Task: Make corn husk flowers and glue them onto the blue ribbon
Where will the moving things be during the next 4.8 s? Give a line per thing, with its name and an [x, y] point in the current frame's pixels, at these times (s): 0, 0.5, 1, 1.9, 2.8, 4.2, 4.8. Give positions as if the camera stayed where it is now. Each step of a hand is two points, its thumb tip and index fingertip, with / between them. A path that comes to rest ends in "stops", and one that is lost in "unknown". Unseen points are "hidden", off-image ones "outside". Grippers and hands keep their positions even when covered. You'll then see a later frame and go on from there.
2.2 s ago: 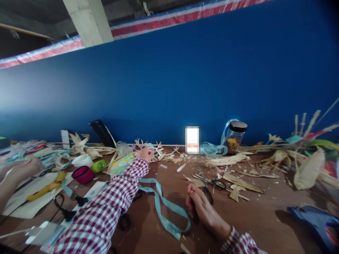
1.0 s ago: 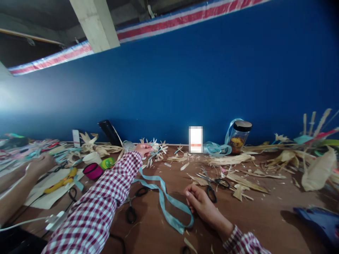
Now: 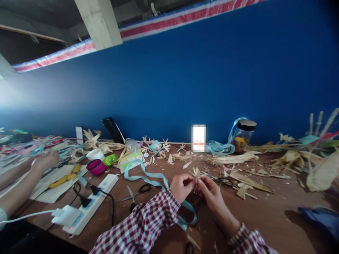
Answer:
small corn husk flower: [197, 174] [194, 176] [194, 177] [188, 174] [186, 172] [179, 164] [188, 172]
left hand: [197, 184]/[198, 186] [196, 183]/[196, 182] [196, 185]/[194, 183] [191, 179]/[191, 181] [190, 178]/[189, 182] [181, 170]/[182, 172] [189, 178]/[189, 178]

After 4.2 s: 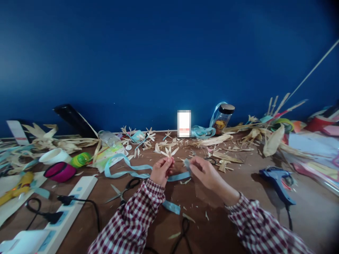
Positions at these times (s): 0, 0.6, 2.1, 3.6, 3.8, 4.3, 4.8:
small corn husk flower: [169, 153] [179, 159] [183, 163] stops
long light blue ribbon: [145, 176] [151, 175] stops
left hand: [173, 159]/[172, 160] [181, 165]/[179, 164] [183, 168]/[182, 168] [185, 169]/[183, 169] [186, 170]/[184, 169] [184, 170]/[182, 170] [181, 169]/[181, 169]
right hand: [191, 166]/[190, 169] [188, 164]/[185, 164] [185, 168]/[184, 170] [186, 167]/[185, 171] [186, 167]/[186, 171] [185, 168]/[184, 171] [184, 169]/[181, 170]

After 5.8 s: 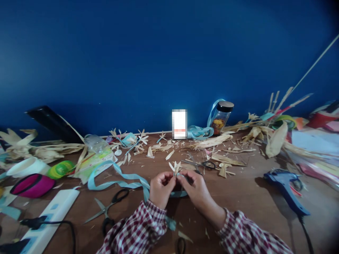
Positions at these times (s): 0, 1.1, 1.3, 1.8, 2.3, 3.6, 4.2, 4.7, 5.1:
small corn husk flower: [175, 169] [171, 167] [169, 165] [167, 164] [168, 165] [176, 168] stops
blue hot glue gun: [286, 184] [286, 184] [286, 184] [286, 184] [286, 184] [289, 185] outside outside [233, 172]
left hand: [177, 178]/[175, 176] [175, 175]/[171, 170] [172, 172]/[169, 169] [172, 171]/[167, 169] [174, 173]/[171, 172] [182, 182]/[178, 175] [182, 180]/[177, 175] [182, 179]/[178, 176] [180, 176]/[179, 177]
right hand: [179, 176]/[177, 178] [182, 175]/[179, 176] [183, 175]/[179, 176] [184, 179]/[178, 171] [186, 188]/[178, 184] [294, 196]/[298, 191] [337, 190]/[338, 183] outside [242, 182]/[241, 193]

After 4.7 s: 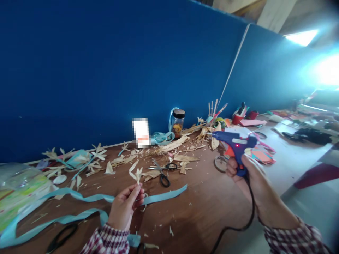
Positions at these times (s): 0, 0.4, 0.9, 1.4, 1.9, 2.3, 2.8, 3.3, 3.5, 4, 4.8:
blue hot glue gun: [236, 145] [182, 168] [162, 181] stops
right hand: [239, 156]/[238, 163] [188, 175]/[188, 184] [166, 192]/[166, 185] [164, 192]/[164, 185] [165, 194]/[165, 182] [165, 194]/[165, 183] [166, 193]/[166, 185] [165, 195]/[165, 185] [166, 194]/[166, 184] [166, 195]/[166, 186] [166, 195]/[166, 188]

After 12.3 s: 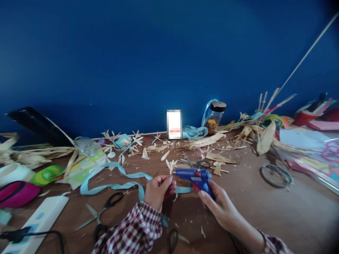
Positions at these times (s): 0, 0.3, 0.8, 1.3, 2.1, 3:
blue hot glue gun: [198, 178] [198, 178] [197, 178] [196, 180] [262, 178] [280, 184]
right hand: [199, 192]/[196, 186] [199, 192]/[196, 184] [199, 193]/[196, 186] [199, 194]/[195, 185] [272, 193]/[266, 178] [282, 200]/[282, 183]

